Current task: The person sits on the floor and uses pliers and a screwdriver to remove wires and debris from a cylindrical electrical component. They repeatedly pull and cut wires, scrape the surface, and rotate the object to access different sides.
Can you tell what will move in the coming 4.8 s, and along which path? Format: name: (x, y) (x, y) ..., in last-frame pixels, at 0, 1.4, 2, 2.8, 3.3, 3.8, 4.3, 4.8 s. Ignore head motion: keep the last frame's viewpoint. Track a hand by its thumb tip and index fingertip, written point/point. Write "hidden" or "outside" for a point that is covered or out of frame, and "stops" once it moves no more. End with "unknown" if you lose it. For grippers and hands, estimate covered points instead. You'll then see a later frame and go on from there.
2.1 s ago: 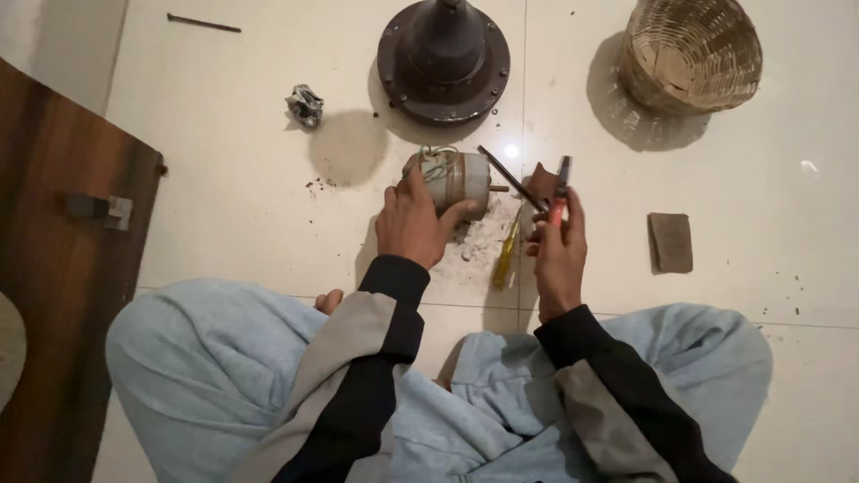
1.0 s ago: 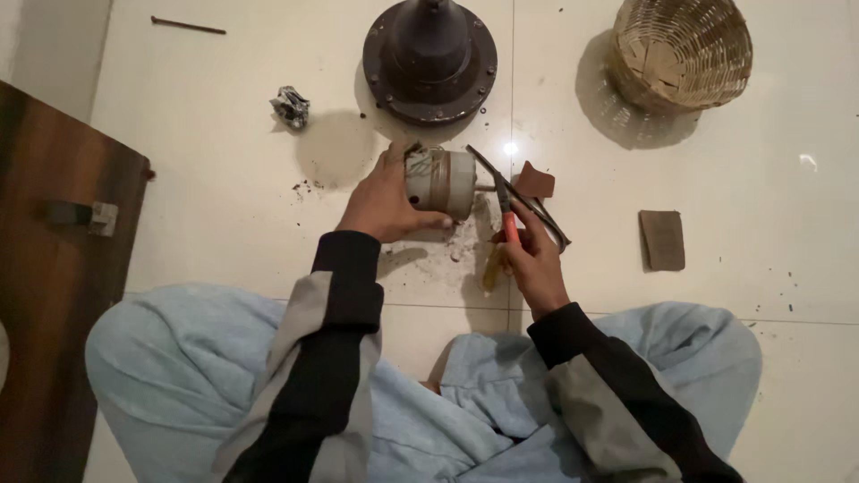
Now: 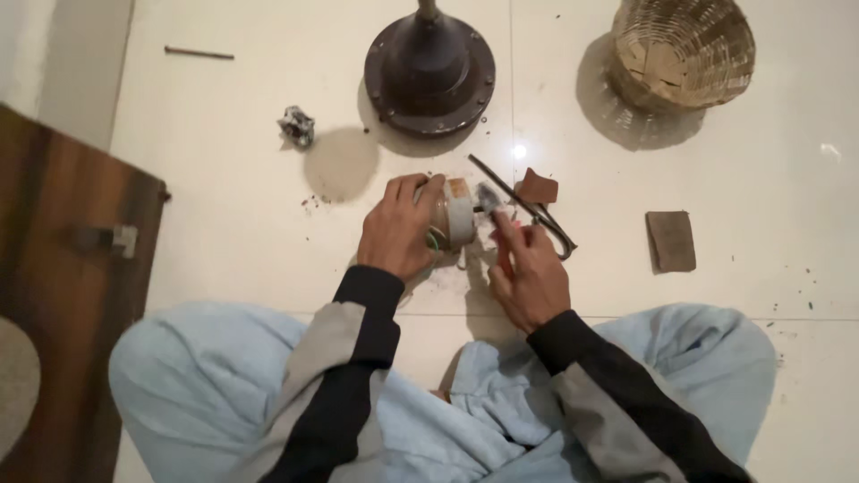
grey cylindrical electric motor: (440, 215) (447, 228) (442, 226) (437, 224) (440, 225) (436, 213) (433, 200) (421, 196)
red-handled pliers: (501, 225) (510, 230) (501, 227) (494, 235) (492, 240) (535, 230) (512, 239) (549, 254)
left hand: (433, 249)/(438, 180) (442, 272)/(440, 190) (434, 273)/(437, 189) (444, 268)/(443, 188) (447, 273)/(445, 198) (451, 255)/(449, 185) (445, 235)/(396, 185) (438, 201)/(383, 213)
right hand: (496, 267)/(498, 207) (512, 268)/(513, 216) (498, 268)/(504, 209) (492, 276)/(497, 214) (491, 282)/(496, 222) (531, 262)/(518, 230) (509, 270)/(498, 236) (525, 299)/(500, 257)

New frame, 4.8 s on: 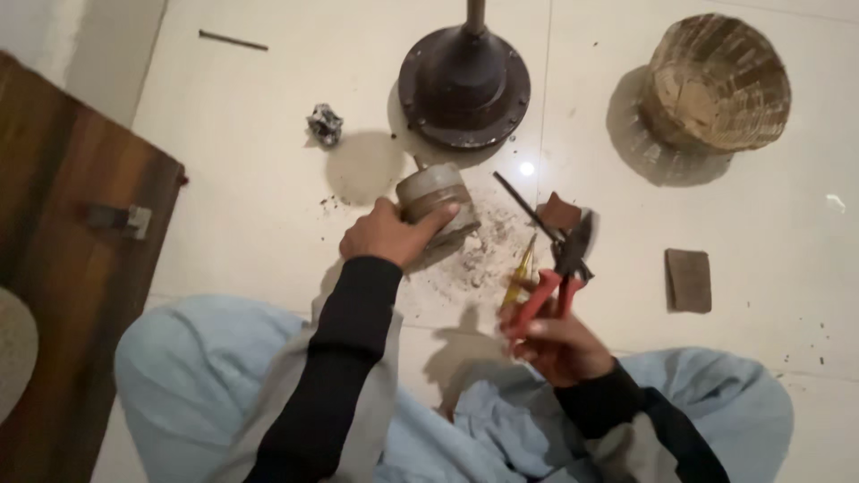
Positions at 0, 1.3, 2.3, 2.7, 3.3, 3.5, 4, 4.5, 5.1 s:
red-handled pliers: (561, 279) (515, 284) (460, 293) (458, 295) (461, 295) (461, 295) (457, 297) (455, 298) (449, 309)
left hand: (455, 213)/(396, 218) (479, 211)/(423, 207) (477, 210)/(423, 209) (476, 209)/(425, 205) (475, 205)/(464, 199) (473, 207)/(452, 204) (478, 217)/(404, 201) (470, 188)/(422, 183) (459, 176)/(432, 182)
right hand: (533, 322)/(510, 276) (485, 309)/(460, 300) (472, 334)/(434, 304) (470, 336)/(439, 305) (469, 336)/(437, 302) (471, 334)/(442, 301) (449, 314)/(433, 316) (444, 316)/(435, 319) (431, 318)/(436, 332)

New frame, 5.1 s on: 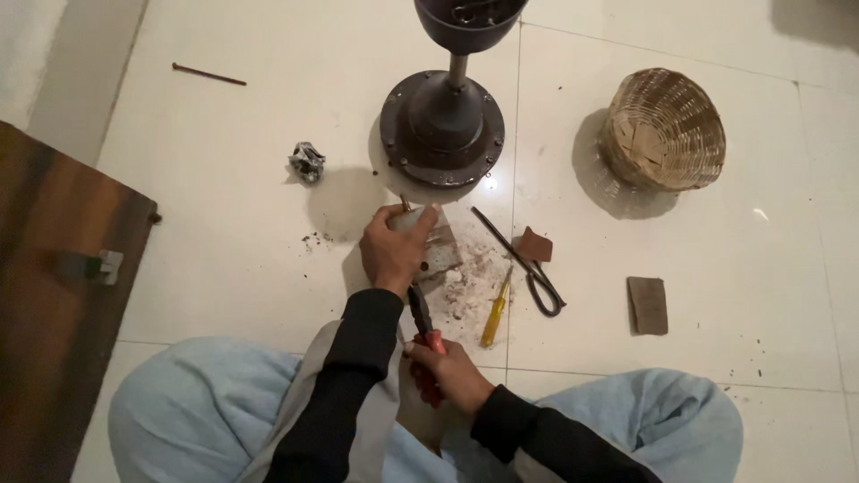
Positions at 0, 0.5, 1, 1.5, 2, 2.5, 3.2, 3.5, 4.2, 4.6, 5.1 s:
red-handled pliers: (427, 335) (429, 334) (440, 330) (447, 323) (431, 339) (425, 342) (420, 341) (415, 344) (427, 345) (466, 325) (513, 332)
left hand: (436, 208)/(408, 211) (431, 206)/(405, 213) (433, 200)/(401, 205) (434, 200)/(405, 206) (439, 206)/(411, 208) (434, 208)/(410, 206) (437, 211)/(411, 203) (434, 211)/(411, 203) (438, 206)/(407, 203) (434, 198)/(402, 200) (405, 202)/(413, 198)
right hand: (410, 345)/(414, 359) (413, 342)/(415, 349) (434, 338)/(445, 334) (443, 333)/(456, 322) (431, 367)/(409, 364) (428, 366)/(401, 362) (422, 359)/(402, 370) (404, 360)/(408, 358) (413, 356)/(410, 367) (463, 333)/(478, 323) (506, 335)/(522, 332)

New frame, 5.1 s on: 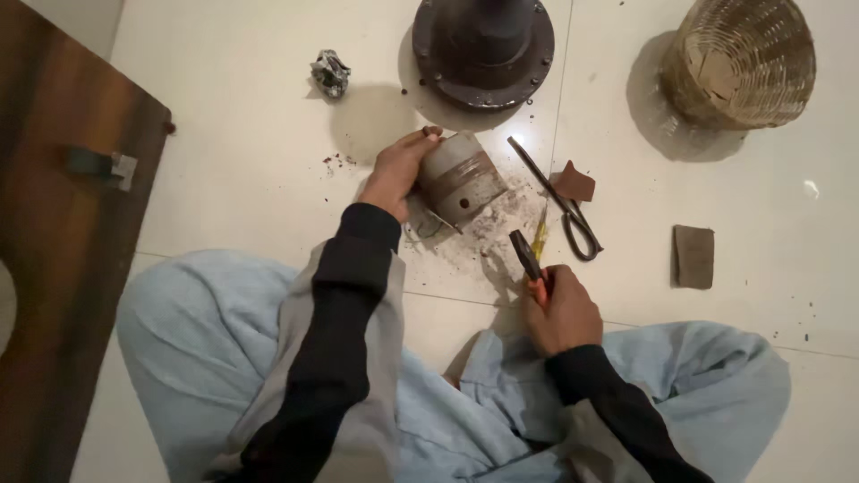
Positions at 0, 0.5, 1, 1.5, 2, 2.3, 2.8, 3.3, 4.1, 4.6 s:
red-handled pliers: (537, 282) (522, 274) (498, 263) (495, 259) (540, 246) (571, 222) (556, 217) (511, 215) (525, 204) (540, 233)
left hand: (432, 138)/(441, 134) (413, 159)/(417, 155) (417, 161)/(421, 160) (420, 162)/(425, 163) (417, 160)/(421, 156) (417, 163)/(411, 160) (475, 145)/(460, 126) (515, 164)/(507, 171) (519, 158)/(508, 169) (481, 139)/(483, 131)
right hand: (529, 285)/(546, 283) (512, 289)/(502, 274) (489, 284)/(474, 264) (483, 277)/(471, 264) (527, 252)/(532, 250) (551, 247)/(553, 230) (561, 247)/(549, 232) (520, 233)/(506, 219) (530, 244)/(538, 195) (531, 277)/(523, 239)

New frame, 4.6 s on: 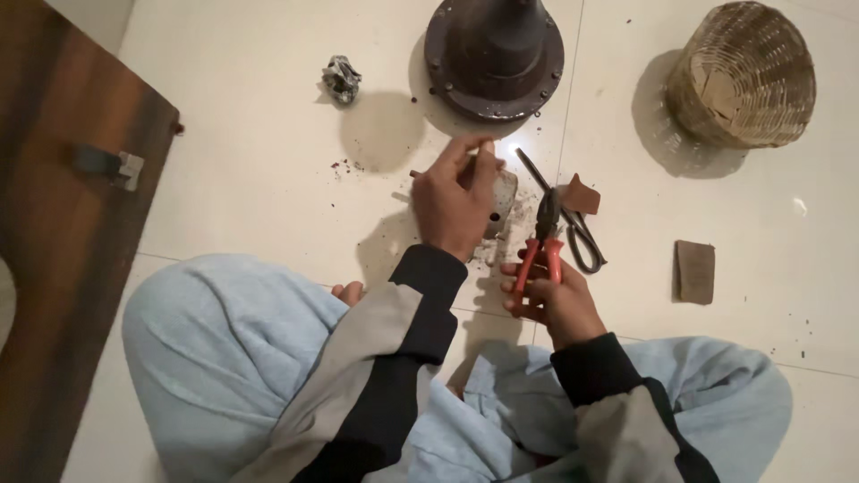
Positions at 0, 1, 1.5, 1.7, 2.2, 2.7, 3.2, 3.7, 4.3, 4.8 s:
red-handled pliers: (542, 244) (496, 268) (495, 265) (499, 268) (510, 274) (501, 269) (496, 277) (502, 278) (512, 262) (508, 259)
left hand: (489, 149)/(489, 142) (486, 157)/(472, 149) (489, 157)/(474, 149) (490, 156)/(473, 149) (494, 159)/(479, 150) (494, 157)/(478, 150) (492, 159)/(480, 152) (494, 158)/(479, 150) (471, 204)/(491, 152) (466, 216)/(492, 157)
right hand: (532, 288)/(525, 249) (472, 308)/(480, 274) (468, 304)/(468, 277) (500, 293)/(491, 293) (526, 324)/(496, 272) (479, 305)/(471, 290) (475, 303)/(476, 287) (479, 290)/(477, 301) (489, 279)/(502, 288) (488, 277)/(496, 282)

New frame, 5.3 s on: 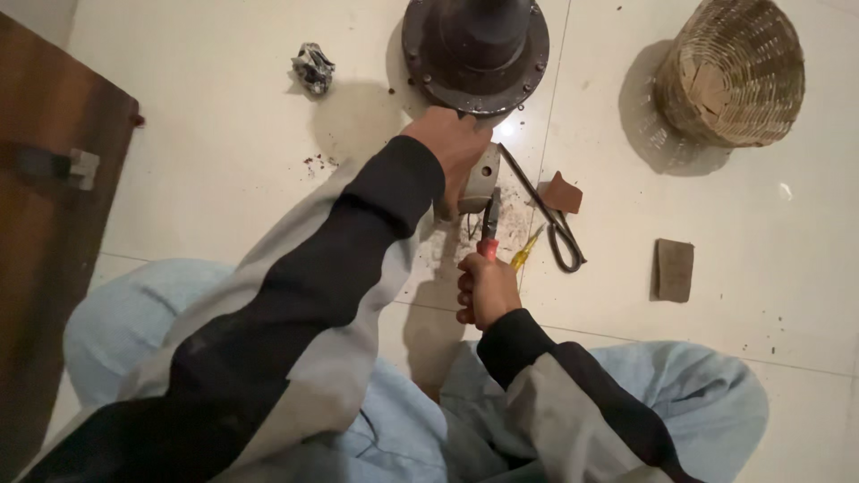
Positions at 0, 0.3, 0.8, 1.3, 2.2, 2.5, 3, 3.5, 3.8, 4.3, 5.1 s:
grey cylindrical electric motor: (463, 174) (464, 172) (466, 166) (465, 160) (463, 183) (461, 183) (458, 179) (458, 176) (458, 181) (461, 186) (471, 190)
red-handled pliers: (487, 246) (488, 241) (485, 234) (487, 225) (512, 214) (505, 213) (496, 211) (490, 210) (505, 218) (512, 228) (519, 234)
left hand: (446, 214)/(472, 141) (440, 204)/(489, 116) (442, 199)/(478, 125) (449, 191)/(470, 119) (447, 218)/(468, 145) (446, 221)/(471, 135) (437, 225)/(462, 143) (431, 217)/(465, 137) (439, 221)/(462, 141) (446, 222)/(468, 145) (447, 215)/(480, 149)
right hand: (465, 263)/(467, 270) (465, 259)/(467, 264) (469, 247)/(462, 250) (469, 236)/(464, 243) (491, 243)/(513, 244) (487, 241)/(503, 240) (480, 237)/(484, 244) (474, 227)/(472, 237) (492, 230)/(472, 252) (496, 255)/(482, 249) (507, 267)/(499, 249)

